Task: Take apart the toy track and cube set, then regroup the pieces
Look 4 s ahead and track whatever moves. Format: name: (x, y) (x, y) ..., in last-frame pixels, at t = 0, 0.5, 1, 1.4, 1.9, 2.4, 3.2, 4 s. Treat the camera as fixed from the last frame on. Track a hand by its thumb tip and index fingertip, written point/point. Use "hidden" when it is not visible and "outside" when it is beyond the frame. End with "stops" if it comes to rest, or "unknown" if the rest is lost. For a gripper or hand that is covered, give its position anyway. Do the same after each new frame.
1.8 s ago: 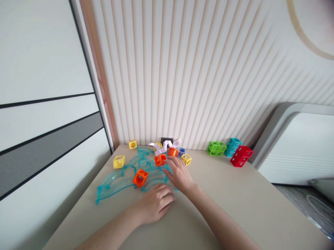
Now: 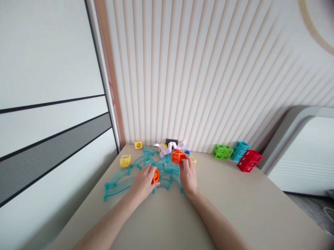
orange cube: (176, 158) (177, 162) (176, 163) (176, 163) (177, 163) (179, 164) (172, 172) (172, 172)
orange cube: (155, 176) (155, 176) (154, 170) (148, 165) (144, 163) (161, 175) stops
left hand: (156, 182)/(157, 172) (156, 180)/(157, 171) (158, 172)/(156, 164) (151, 163)/(148, 159) (137, 158)/(143, 160) (157, 169)/(161, 166) (165, 175)/(163, 166) (166, 178)/(165, 168)
right hand: (181, 162)/(179, 161) (180, 166)/(178, 165) (178, 168)/(176, 166) (178, 168)/(176, 166) (178, 168)/(177, 165) (181, 169)/(179, 165) (177, 176)/(175, 173) (175, 178)/(178, 165)

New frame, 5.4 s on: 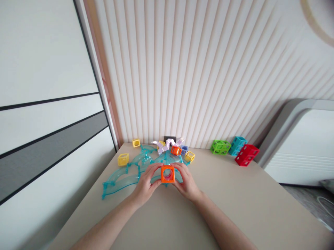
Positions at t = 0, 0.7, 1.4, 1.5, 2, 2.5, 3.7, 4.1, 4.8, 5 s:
orange cube: (168, 174) (167, 175) (166, 169) (163, 165) (163, 166) (159, 163) (169, 174) (170, 177) (167, 174) (168, 176)
orange cube: hidden hidden hidden (166, 171) (164, 170) (163, 170) (162, 183) (162, 184) (162, 186) (163, 189)
orange cube: (176, 150) (176, 150) (176, 150) (176, 150) (175, 150) (176, 151) (184, 164) (185, 164) (173, 163) (174, 164)
left hand: (162, 178)/(164, 166) (162, 179)/(163, 167) (162, 176)/(160, 166) (161, 173)/(158, 165) (160, 174)/(157, 164) (158, 172)/(155, 163) (163, 180)/(163, 171) (166, 183)/(166, 173) (162, 175)/(163, 172) (163, 176)/(164, 173)
right hand: (170, 180)/(170, 166) (170, 182)/(170, 166) (175, 171)/(172, 159) (178, 159)/(176, 152) (174, 154)/(177, 151) (176, 154)/(179, 152) (178, 165)/(183, 160) (181, 167)/(184, 162) (180, 169)/(180, 158) (179, 170)/(177, 159)

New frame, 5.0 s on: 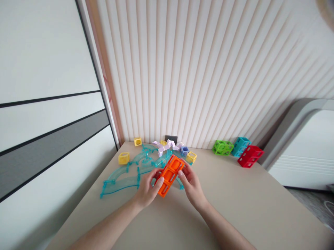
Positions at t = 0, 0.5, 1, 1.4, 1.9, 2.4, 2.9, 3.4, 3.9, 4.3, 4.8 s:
orange cube: (169, 176) (169, 181) hidden hidden hidden hidden hidden hidden (165, 181) (164, 173) (174, 168)
orange cube: (163, 189) (166, 187) hidden hidden hidden hidden hidden hidden (166, 191) (170, 183) (177, 175)
orange cube: (175, 165) (172, 175) (170, 191) (170, 190) (171, 189) (171, 188) (171, 191) (172, 192) (164, 167) (156, 163) (168, 161)
left hand: (163, 176)/(165, 173) (168, 189)/(167, 172) (164, 197)/(164, 176) (163, 198)/(165, 177) (163, 196)/(165, 176) (164, 195)/(166, 176) (165, 194)/(167, 177) (165, 197)/(168, 179) (161, 183)/(160, 170) (161, 174)/(158, 163) (163, 179)/(163, 165)
right hand: (180, 170)/(178, 159) (177, 186)/(178, 168) (175, 197)/(174, 174) (174, 196)/(174, 176) (174, 195)/(174, 175) (174, 196)/(174, 175) (176, 197)/(174, 177) (177, 200)/(175, 178) (172, 193)/(174, 171) (166, 189)/(169, 168) (175, 176)/(177, 166)

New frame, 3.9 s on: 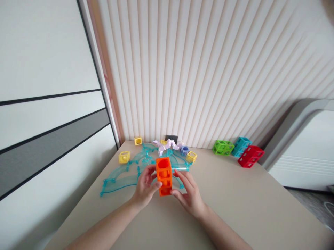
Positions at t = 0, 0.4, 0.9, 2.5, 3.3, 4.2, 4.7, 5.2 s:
orange cube: (165, 180) (164, 173) (174, 167) (270, 175) stops
orange cube: (166, 190) (170, 182) (177, 174) (261, 179) stops
orange cube: (164, 167) (157, 162) (169, 160) (277, 171) stops
yellow cube: (192, 157) (192, 157) (192, 157) (192, 157) (192, 155) (198, 159) (197, 165) (201, 166)
yellow cube: (124, 158) (124, 158) (124, 158) (124, 158) (124, 158) (126, 155) (128, 150) (132, 150)
left hand: (161, 182)/(160, 169) (161, 173)/(158, 162) (163, 179)/(163, 164) (170, 191)/(175, 193) (170, 197)/(178, 199) (128, 157)/(127, 154) (130, 154)/(132, 149) (132, 152)/(132, 148)
right hand: (172, 193)/(174, 170) (165, 189)/(169, 168) (175, 175)/(177, 165) (257, 176)/(279, 177) (193, 159)/(192, 155) (198, 160)/(196, 156) (196, 164)/(192, 161) (203, 161)/(197, 155)

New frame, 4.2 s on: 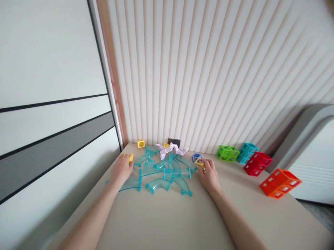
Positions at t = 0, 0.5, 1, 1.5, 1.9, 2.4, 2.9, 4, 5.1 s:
yellow cube: (200, 164) (199, 170) (203, 171) (204, 168) (198, 169) (202, 167) (201, 166) (179, 176) (164, 182)
yellow cube: (128, 158) (131, 153) (134, 153) (136, 151) (153, 163) (160, 174) (158, 180) (160, 197) (163, 202)
left hand: (131, 160)/(130, 156) (133, 157)/(134, 152) (134, 155)/(135, 150) (135, 154)/(135, 148) (152, 164)/(151, 158) (159, 176)/(158, 164) (161, 177)/(163, 169) (168, 185)/(169, 176) (170, 188)/(168, 173)
right hand: (200, 165)/(198, 161) (199, 169)/(194, 166) (206, 166)/(199, 160) (203, 165)/(201, 162) (198, 170)/(193, 165) (203, 170)/(197, 167) (201, 167)/(198, 160) (183, 178)/(182, 168) (171, 188)/(169, 181)

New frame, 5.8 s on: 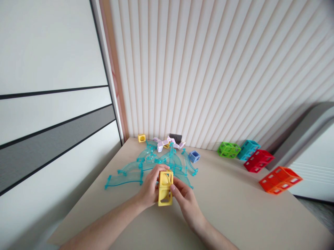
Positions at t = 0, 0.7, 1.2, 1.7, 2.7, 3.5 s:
yellow cube: (166, 180) (170, 174) (171, 175) stops
yellow cube: (165, 197) (173, 191) (173, 192) (174, 193) (180, 192) (181, 189)
left hand: (171, 186)/(168, 174) (170, 185)/(167, 166) (169, 184)/(174, 177) (172, 188)/(173, 178) (171, 188)/(174, 183) (171, 185)/(176, 177)
right hand: (172, 185)/(165, 178) (177, 178)/(169, 176) (178, 180)/(174, 172) (179, 180)/(173, 175) (183, 179)/(178, 175) (173, 186)/(174, 172)

